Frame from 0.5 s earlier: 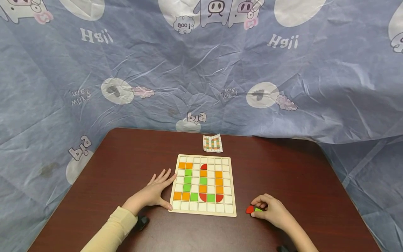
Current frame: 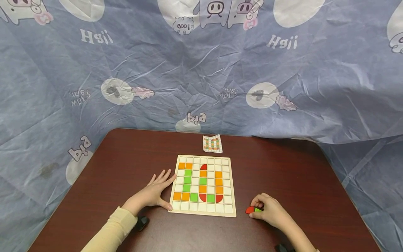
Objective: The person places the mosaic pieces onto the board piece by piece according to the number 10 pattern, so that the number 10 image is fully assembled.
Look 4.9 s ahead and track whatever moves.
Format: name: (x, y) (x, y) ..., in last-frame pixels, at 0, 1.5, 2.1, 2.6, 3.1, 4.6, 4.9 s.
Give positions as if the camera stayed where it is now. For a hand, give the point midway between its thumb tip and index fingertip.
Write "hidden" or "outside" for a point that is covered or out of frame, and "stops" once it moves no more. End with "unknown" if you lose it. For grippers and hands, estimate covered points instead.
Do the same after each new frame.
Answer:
red quarter-circle mosaic piece: (250, 209) (221, 166) (218, 167) stops
green square mosaic piece: (258, 210) (258, 210) (258, 210) (258, 210) (258, 210) (256, 210) (244, 191)
right hand: (255, 213) (225, 167) (221, 167) (224, 168) (243, 174) (257, 213) (247, 193)

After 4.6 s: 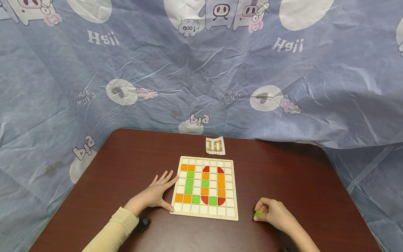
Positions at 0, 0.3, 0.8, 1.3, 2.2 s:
green square mosaic piece: (259, 214) (247, 194) (224, 174) (216, 167) hidden
right hand: (259, 216) (250, 196) (229, 173) (220, 166) unknown

